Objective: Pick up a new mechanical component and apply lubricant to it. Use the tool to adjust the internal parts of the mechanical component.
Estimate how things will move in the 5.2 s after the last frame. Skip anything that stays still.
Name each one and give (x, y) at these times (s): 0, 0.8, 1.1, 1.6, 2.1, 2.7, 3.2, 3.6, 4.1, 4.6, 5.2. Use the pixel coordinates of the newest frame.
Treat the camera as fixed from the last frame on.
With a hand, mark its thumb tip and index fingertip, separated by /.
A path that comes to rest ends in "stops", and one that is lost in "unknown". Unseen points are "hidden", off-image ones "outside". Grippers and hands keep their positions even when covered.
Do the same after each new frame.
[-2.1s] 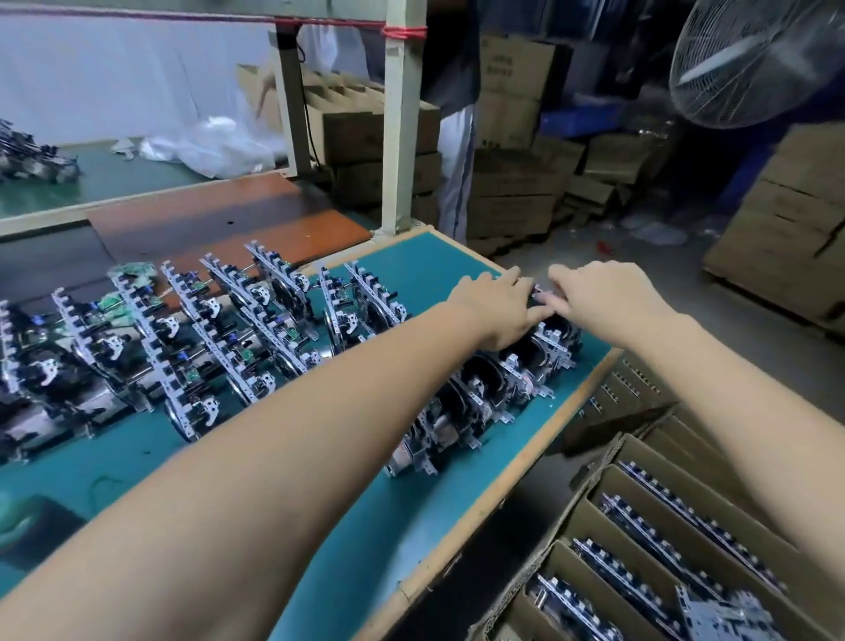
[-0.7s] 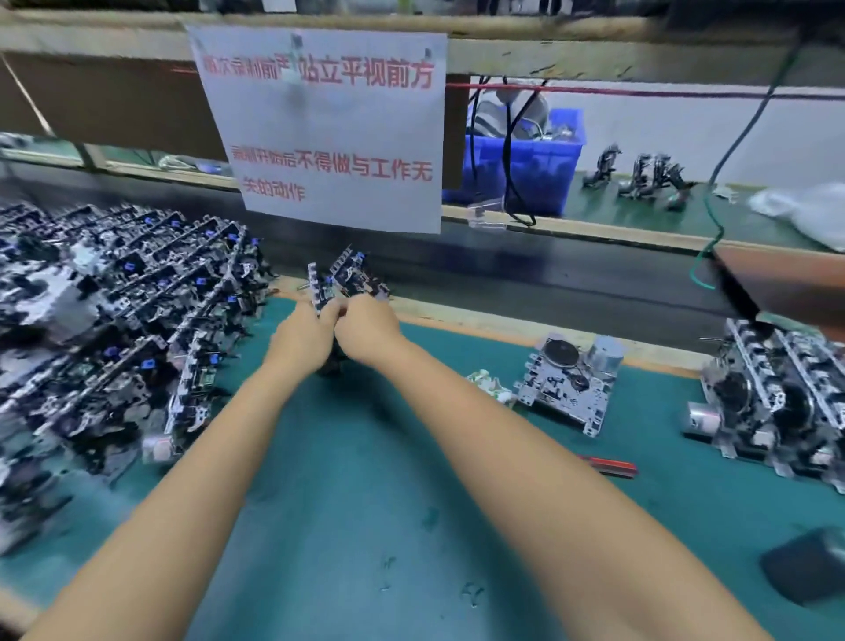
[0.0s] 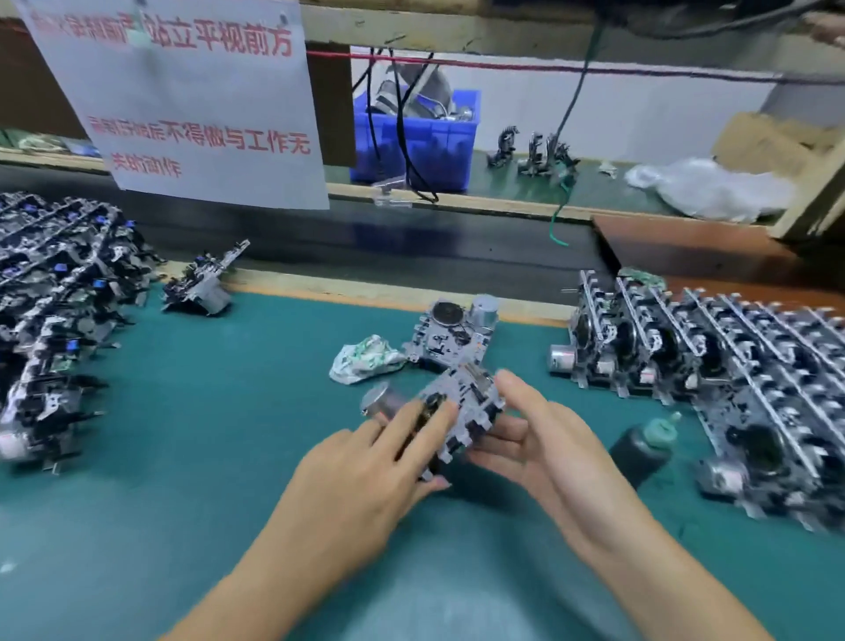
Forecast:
metal cassette mechanism with motor: (446, 412) (570, 518) (572, 520) (573, 519) (558, 528) (552, 522) (510, 505) (508, 502) (503, 501) stops
green-handled screwdriver: hidden outside outside outside outside outside outside (714, 555) (711, 503) (655, 557) (656, 594)
dark lubricant bottle with green nozzle: (643, 451) (643, 451) (643, 451) (651, 456) (664, 460) stops
left hand: (443, 472)/(444, 404) (542, 600)/(535, 436) (539, 600)/(539, 433) (558, 613)/(549, 433) (543, 612)/(541, 436) (540, 538)/(551, 453) (506, 433)/(571, 463) (481, 430)/(548, 463) (472, 433)/(545, 465) (487, 437)/(543, 461) (481, 437)/(545, 469)
right hand: (488, 380)/(446, 396) (644, 501)/(656, 543) (646, 482)/(676, 463) (640, 477)/(670, 446) (565, 622)/(559, 428) (575, 634)/(526, 512) (549, 566)/(514, 558) (664, 523)/(704, 530) (698, 526)/(679, 485) (561, 492)/(562, 545) (553, 516)/(593, 592)

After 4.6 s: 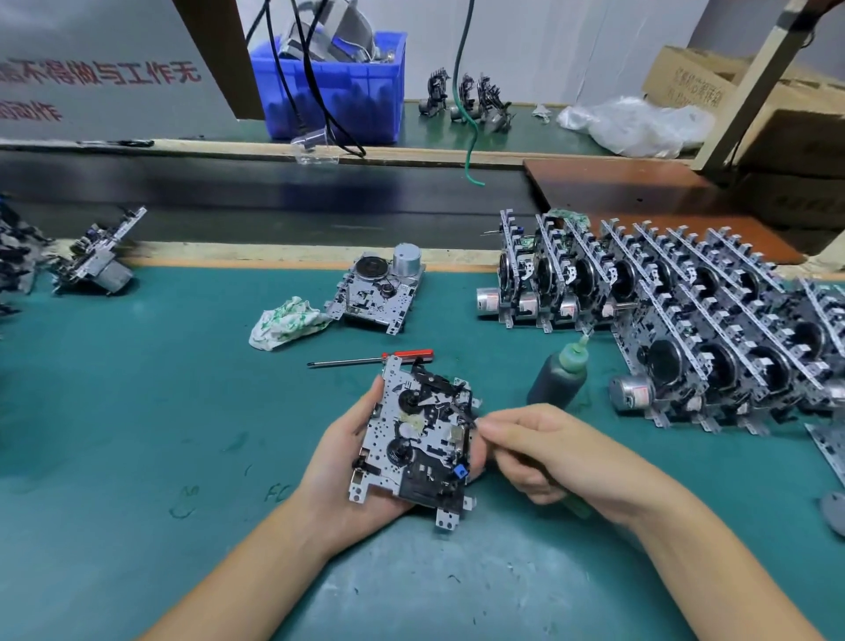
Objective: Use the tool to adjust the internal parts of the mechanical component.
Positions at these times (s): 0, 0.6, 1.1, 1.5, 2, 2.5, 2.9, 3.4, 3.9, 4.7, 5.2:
metal cassette mechanism with motor: (419, 439) (420, 438) (422, 439) (424, 440) (429, 440) (417, 427) (397, 421) (413, 440) stops
green-handled screwdriver: (528, 465) (537, 498) (531, 505) (535, 504) (546, 507) (547, 482) (527, 441) (538, 453) stops
dark lubricant bottle with green nozzle: (558, 377) (558, 377) (558, 377) (558, 377) (558, 377) (558, 377) (558, 377) (538, 378) (598, 380) (560, 390) (562, 389)
left hand: (398, 382)/(458, 399) (395, 383)/(460, 406) (393, 377)/(462, 406) (397, 379)/(462, 405) (399, 377)/(468, 403) (338, 356)/(454, 400) (342, 363)/(440, 387) (394, 387)/(463, 401) (393, 381)/(465, 400) (410, 384)/(472, 400) (403, 385)/(468, 402)
right hand: (470, 424)/(470, 472) (466, 448)/(498, 510) (463, 455)/(490, 531) (458, 448)/(512, 524) (458, 448)/(523, 511) (498, 416)/(505, 451) (499, 406)/(500, 427) (515, 398)/(534, 363) (604, 358)/(575, 361) (551, 371)/(540, 382) (556, 369)/(540, 382)

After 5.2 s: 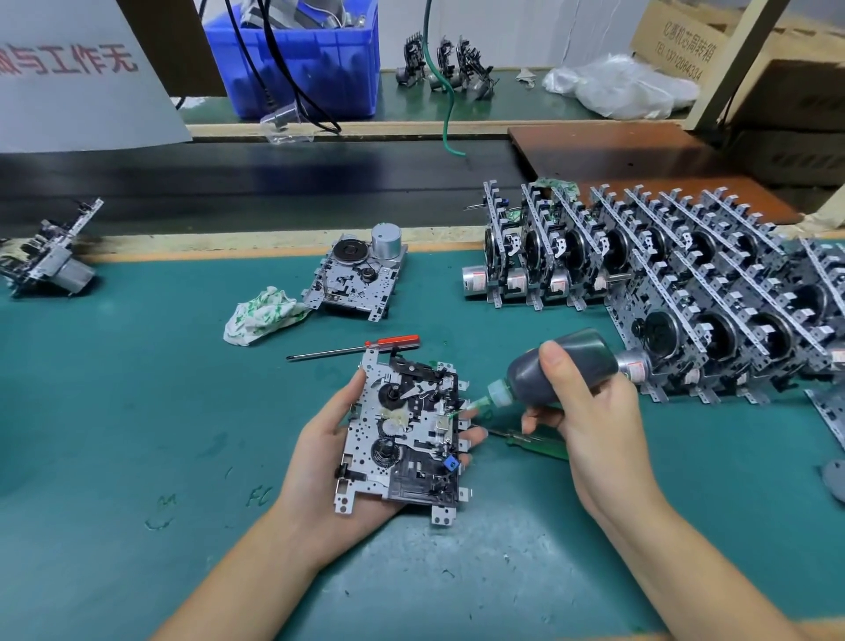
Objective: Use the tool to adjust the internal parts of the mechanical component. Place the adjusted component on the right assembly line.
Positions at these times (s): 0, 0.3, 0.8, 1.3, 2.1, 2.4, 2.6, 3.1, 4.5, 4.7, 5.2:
metal cassette mechanism with motor: (404, 434) (403, 434) (406, 439) (436, 470) (449, 463) (452, 458) (454, 448) (454, 440) (461, 443) stops
dark lubricant bottle with green nozzle: (554, 371) (559, 362) (553, 356) stops
left hand: (384, 377)/(456, 389) (365, 366)/(453, 393) (356, 360)/(465, 400) (423, 339)/(448, 382) (456, 544)/(365, 537) (452, 533)/(363, 543) (448, 519)/(359, 524) (447, 503)/(359, 511) (467, 515)/(367, 510) (464, 545)/(377, 504) (454, 508)/(368, 506)
right hand: (547, 350)/(531, 365) (555, 353)/(539, 345) (552, 347)/(597, 315) (495, 511)/(511, 442) (489, 516)/(541, 481) (496, 510)/(548, 493) (494, 507)/(547, 502) (490, 529)/(543, 499) (487, 513)/(552, 499) (484, 519)/(553, 492) (493, 512)/(558, 502)

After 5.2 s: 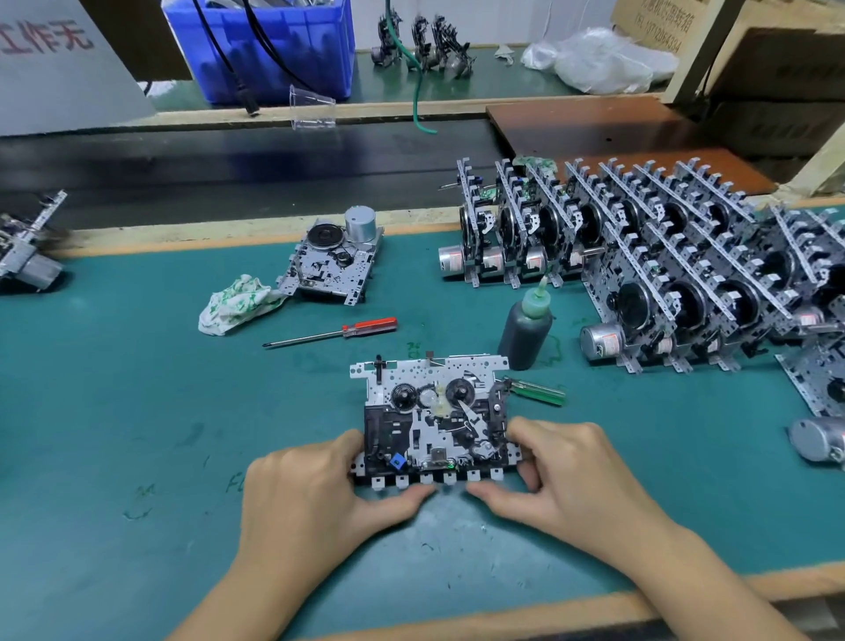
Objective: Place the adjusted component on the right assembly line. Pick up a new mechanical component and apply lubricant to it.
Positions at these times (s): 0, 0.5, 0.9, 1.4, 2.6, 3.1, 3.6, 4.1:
metal cassette mechanism with motor: (436, 422) (434, 423) (431, 426) (438, 427) (420, 431) (432, 446) (449, 443) (444, 442)
left hand: (430, 484)/(345, 486) (415, 466)/(333, 498) (433, 486)/(336, 497) (439, 535)/(352, 504) (341, 386)/(294, 483) (399, 393)/(377, 402) (463, 419)/(475, 407) (462, 417)/(474, 402)
right hand: (469, 486)/(532, 474) (469, 494)/(529, 477) (469, 488)/(528, 476) (459, 492)/(529, 467) (488, 417)/(509, 477) (458, 471)/(468, 400) (453, 462)/(452, 410) (456, 462)/(451, 413)

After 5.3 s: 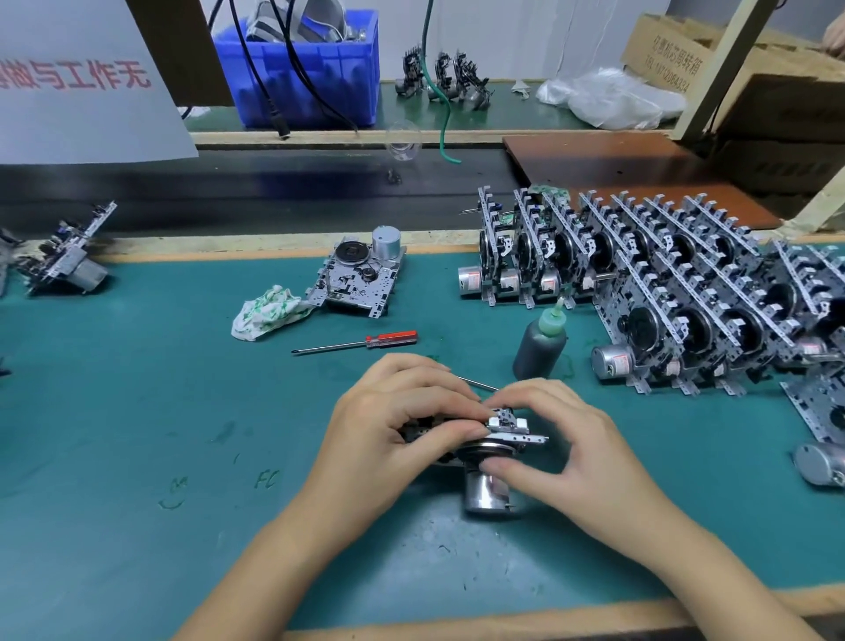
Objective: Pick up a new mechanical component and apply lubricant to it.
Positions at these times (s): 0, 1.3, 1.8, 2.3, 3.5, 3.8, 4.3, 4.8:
metal cassette mechanism with motor: (469, 445) (472, 446) (490, 443) (830, 476) hidden hidden hidden hidden
metal cassette mechanism with motor: hidden hidden hidden hidden hidden outside (5, 364) (418, 379)
left hand: (485, 419)/(494, 413) (484, 425)/(494, 407) (484, 410)/(470, 408) (823, 392)/(814, 375) (131, 383)/(133, 358) outside outside (393, 391)/(409, 385)
right hand: (476, 469)/(474, 414) (514, 453)/(504, 406) (494, 429)/(535, 429) (831, 424)/outside (116, 361)/(129, 335) outside (23, 303)/(2, 298) (452, 390)/(461, 391)

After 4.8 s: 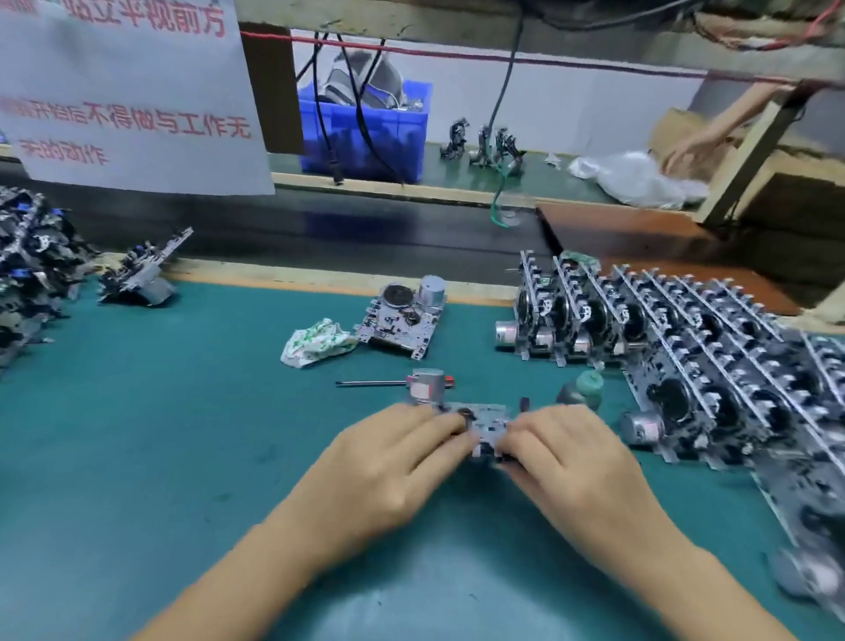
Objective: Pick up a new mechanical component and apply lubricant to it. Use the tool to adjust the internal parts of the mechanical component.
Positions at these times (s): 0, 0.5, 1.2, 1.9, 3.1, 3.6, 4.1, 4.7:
metal cassette mechanism with motor: (469, 423) (494, 476) (494, 477) (496, 479) (438, 453) (412, 417) (436, 441) (440, 444)
green-handled screwdriver: (547, 442) (547, 442) (547, 442) (547, 442) (547, 442) (512, 426) (549, 485) (544, 498)
left hand: (449, 432)/(459, 427) (475, 565)/(460, 397) (473, 560)/(447, 381) (475, 570)/(463, 392) (392, 375)/(477, 378) (367, 348)/(451, 381) (403, 371)/(480, 411) (413, 375)/(479, 416)
right hand: (500, 438)/(506, 440) (550, 479)/(550, 496) (570, 462)/(568, 482) (519, 512)/(520, 428) (499, 499)/(438, 478) (514, 440)/(526, 431) (495, 443)/(516, 489) (478, 446)/(505, 500)

